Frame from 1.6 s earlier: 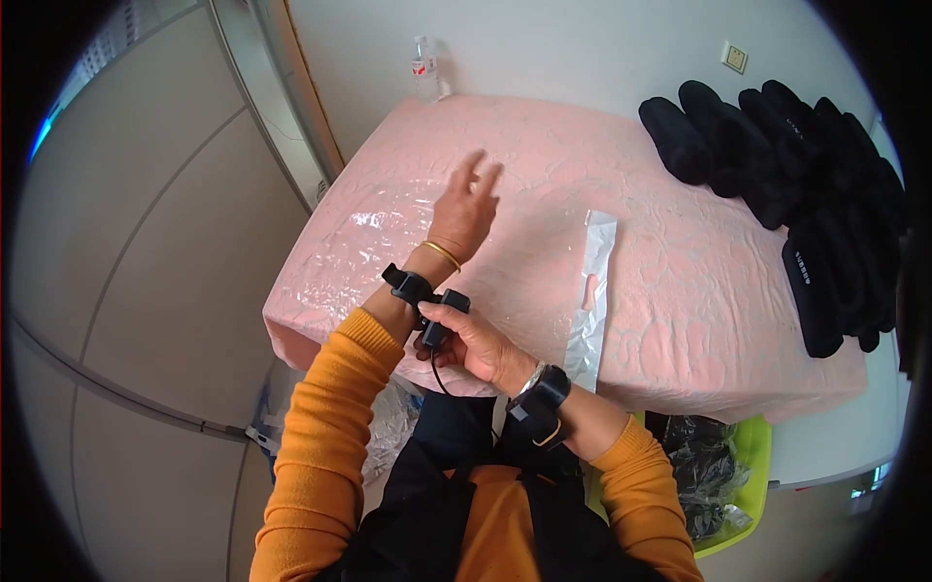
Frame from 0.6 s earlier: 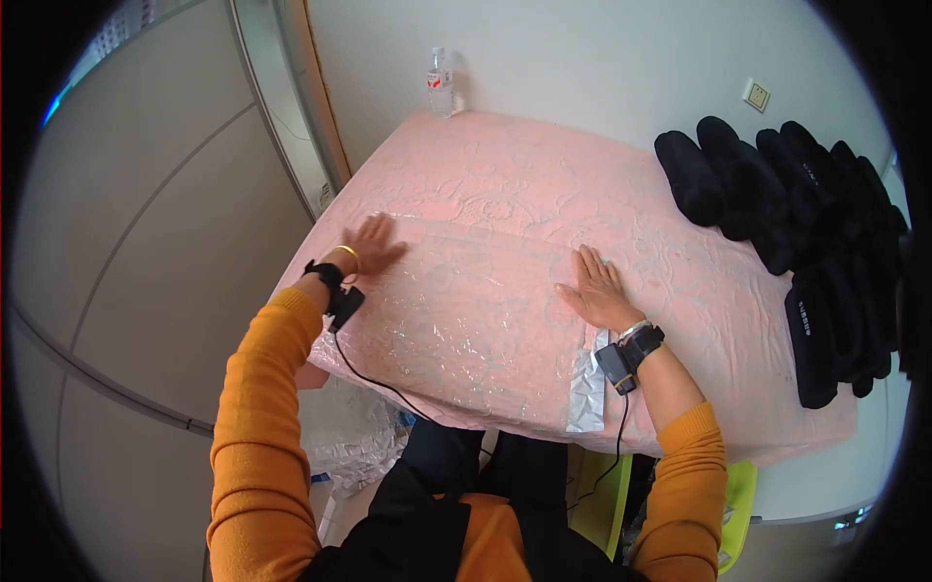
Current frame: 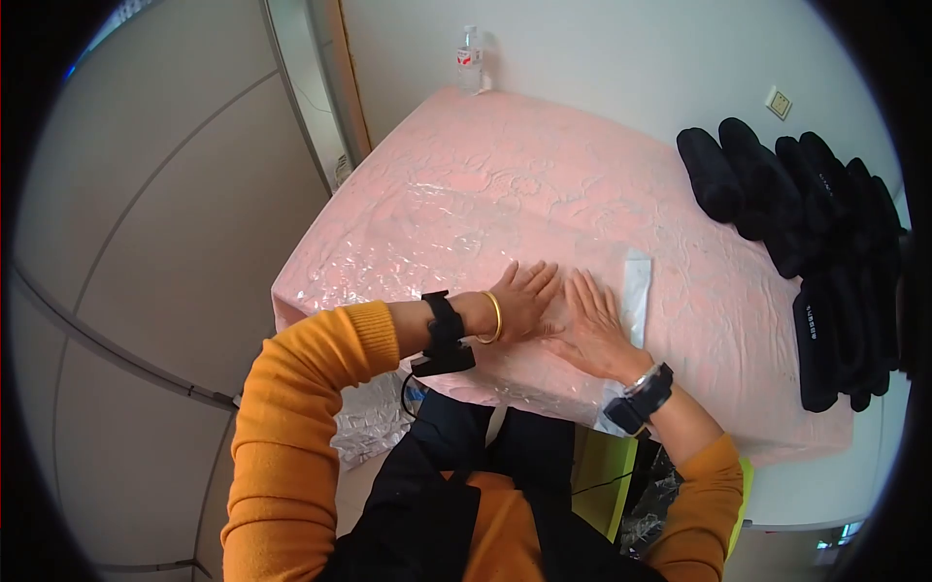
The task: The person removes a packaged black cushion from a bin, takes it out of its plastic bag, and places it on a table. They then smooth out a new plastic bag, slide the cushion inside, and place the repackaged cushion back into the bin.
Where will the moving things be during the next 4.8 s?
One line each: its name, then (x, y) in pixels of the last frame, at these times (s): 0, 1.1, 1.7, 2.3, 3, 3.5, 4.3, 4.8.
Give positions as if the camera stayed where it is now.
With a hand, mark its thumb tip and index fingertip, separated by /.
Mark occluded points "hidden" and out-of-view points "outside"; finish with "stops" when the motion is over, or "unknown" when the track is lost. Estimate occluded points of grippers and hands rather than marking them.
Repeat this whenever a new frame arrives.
clear plastic bag with white handle strip: (466, 284) (501, 281) (524, 292) (555, 300) (796, 93) (683, 209) (550, 303) (590, 328)
left hand: (546, 326)/(547, 271) (487, 349)/(495, 291) (394, 288)/(382, 241) (352, 227)/(336, 185) (485, 231)/(491, 210) (445, 256)/(440, 189) (421, 300)/(416, 242) (534, 377)/(554, 304)

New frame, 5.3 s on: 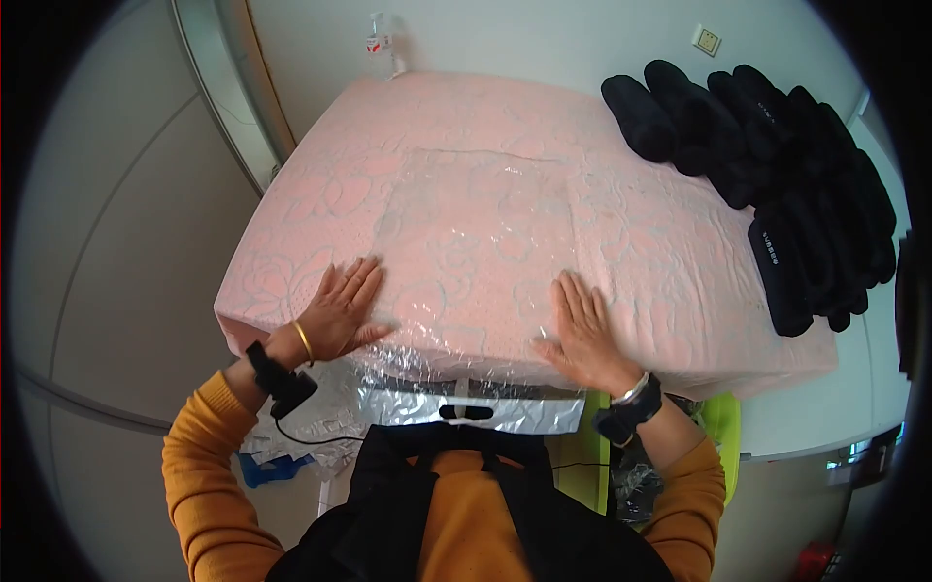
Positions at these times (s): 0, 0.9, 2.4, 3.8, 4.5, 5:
clear plastic bag with white handle strip: (473, 274) (469, 289) (453, 322) (459, 314) (462, 321) (465, 323)
left hand: (387, 334)/(375, 269) (526, 349)/(521, 283) (476, 383)/(470, 316) (397, 308)/(381, 257) stops
right hand: (537, 343)/(561, 285) (507, 330)/(524, 271) (505, 357)/(513, 299) (522, 298)/(539, 245) (564, 262)/(589, 236) (567, 274)/(572, 273)

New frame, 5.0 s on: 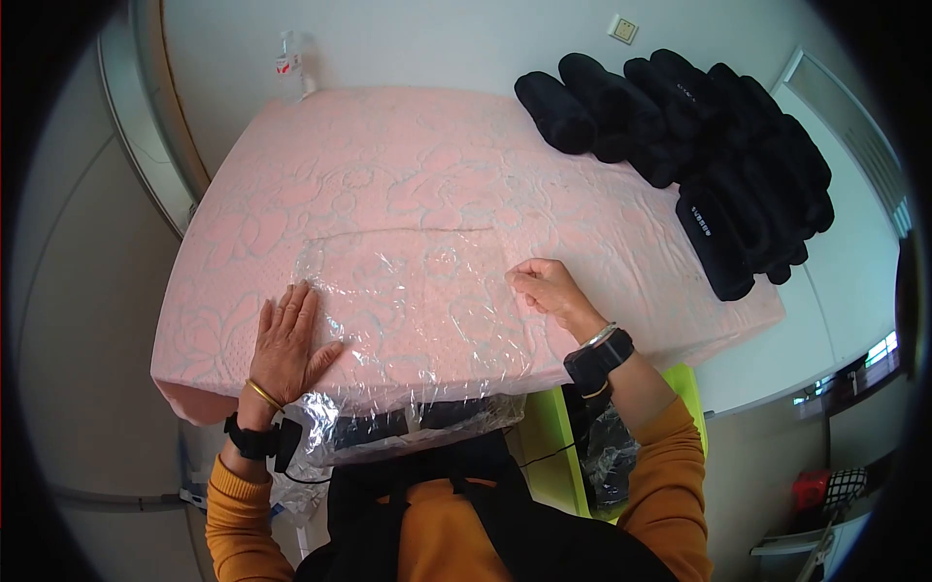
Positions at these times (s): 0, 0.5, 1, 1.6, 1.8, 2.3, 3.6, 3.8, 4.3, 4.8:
clear plastic bag with white handle strip: (411, 349) (413, 345) (413, 343) (400, 339) (371, 325) (307, 330) (366, 278) (370, 276) (406, 270) (418, 271)
right hand: (508, 280)/(511, 278) (501, 281)/(504, 284) (510, 275)/(510, 286) (520, 323)/(513, 321) (531, 375)/(522, 361) (471, 424)/(470, 406) (541, 270)/(553, 226) (454, 368)/(454, 296) (502, 375)/(507, 305) (489, 382)/(506, 310)

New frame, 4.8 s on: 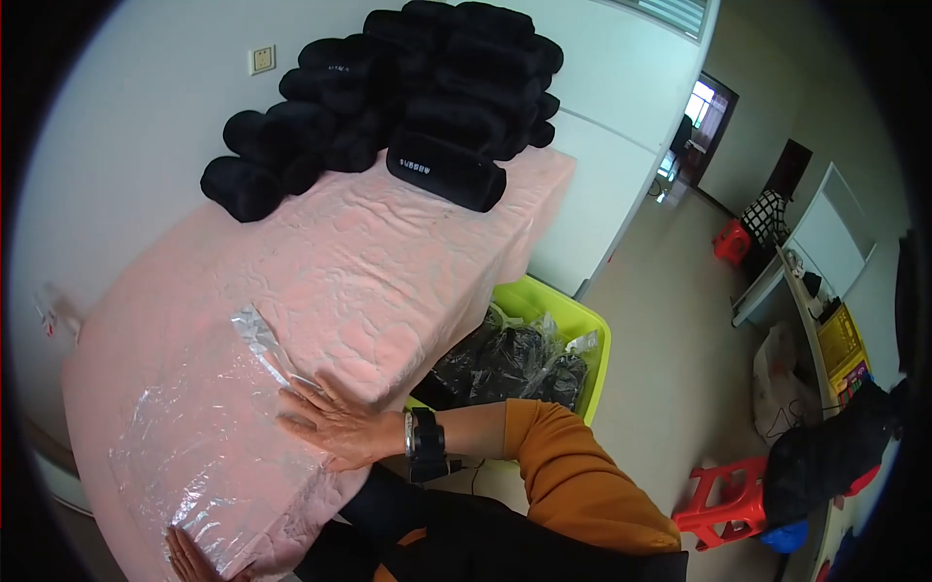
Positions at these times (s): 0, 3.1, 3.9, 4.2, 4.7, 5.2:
clear plastic bag with white handle strip: (211, 444) (219, 435) (231, 443) (211, 454) (217, 454) (224, 461)
left hand: (248, 568)/(178, 531) (261, 562)/(198, 531) (233, 576)/(172, 552) outside/(141, 558) (259, 351)/(221, 322) (166, 438)/(140, 424)
right hand: (332, 473)/(285, 416) (271, 420)/(246, 367) (314, 506)/(262, 436) (277, 409)/(246, 367) (239, 371)/(224, 346) (240, 379)/(229, 333)

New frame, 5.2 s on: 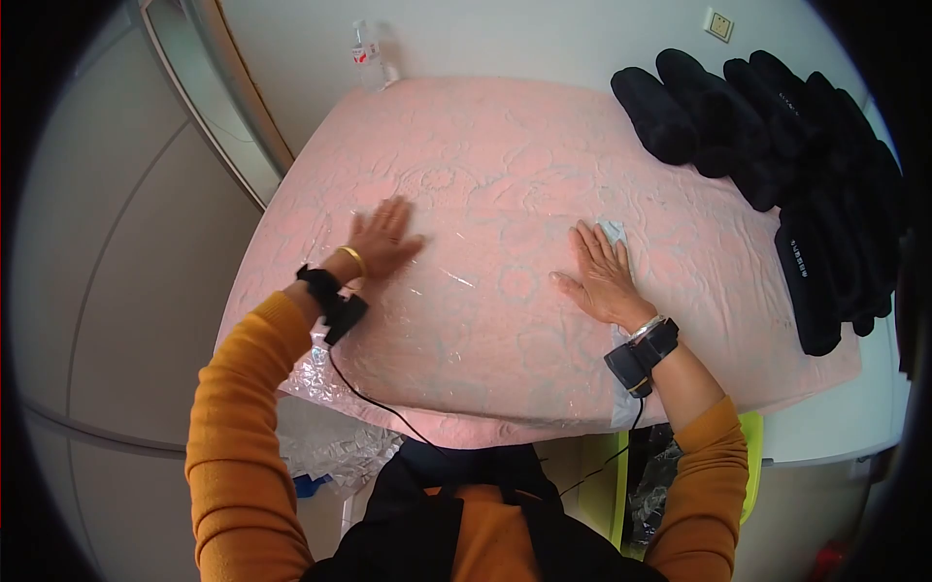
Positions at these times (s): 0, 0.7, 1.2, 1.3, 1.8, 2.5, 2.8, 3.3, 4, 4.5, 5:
clear plastic bag with white handle strip: (459, 313) (458, 309) (472, 282) (473, 274) (477, 282) (500, 288) (499, 282) (501, 273) (493, 286) (506, 282) (491, 288)
left hand: (422, 241)/(403, 204) (385, 245)/(378, 215) (367, 265)/(353, 262) (374, 283)/(364, 282) (371, 308)/(363, 293) (456, 385)/(460, 327) (454, 380)/(456, 326) (436, 363)/(406, 301) (484, 399)/(486, 344) (435, 378)/(419, 316) (442, 387)/(428, 329)
right hand: (556, 277)/(579, 229) (504, 419)/(496, 379) (629, 252)/(622, 227) (571, 312)/(564, 280) (566, 372)/(558, 351) (487, 436)/(481, 401) (482, 379)/(503, 328) unknown

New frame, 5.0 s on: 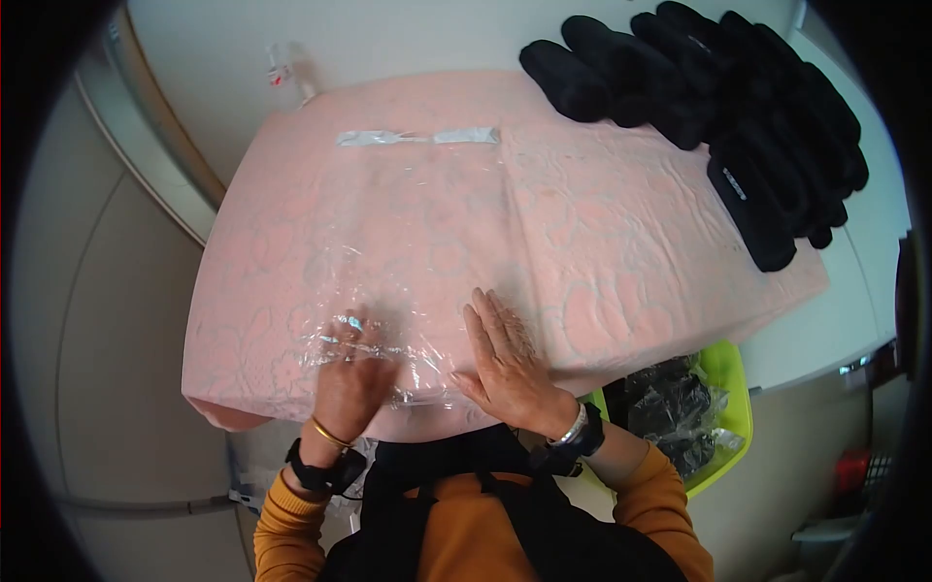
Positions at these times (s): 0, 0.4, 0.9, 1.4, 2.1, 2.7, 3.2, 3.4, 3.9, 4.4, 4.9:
clear plastic bag with white handle strip: (419, 265) (408, 257) (410, 255) (401, 271) (417, 270) (427, 253) (451, 269) (443, 268) (464, 265) (430, 255) (433, 266)
left hand: (395, 372)/(369, 318) (394, 392)/(344, 324) (391, 370)/(332, 300) (352, 328)/(388, 313) (317, 330)/(341, 306) (297, 319)/(328, 291) (393, 409)/(389, 354) (352, 386)/(359, 352) (338, 366)/(347, 342) (382, 382)/(394, 360) (340, 389)/(355, 376)
right hand: (454, 381)/(474, 307) (470, 407)/(471, 332) (467, 377)/(487, 298) (443, 406)/(449, 329) (459, 357)/(483, 290) (504, 331)/(529, 276) (500, 391)/(495, 344) (504, 391)/(494, 355) (513, 373)/(501, 348) (455, 405)/(441, 380) (470, 404)/(455, 357)

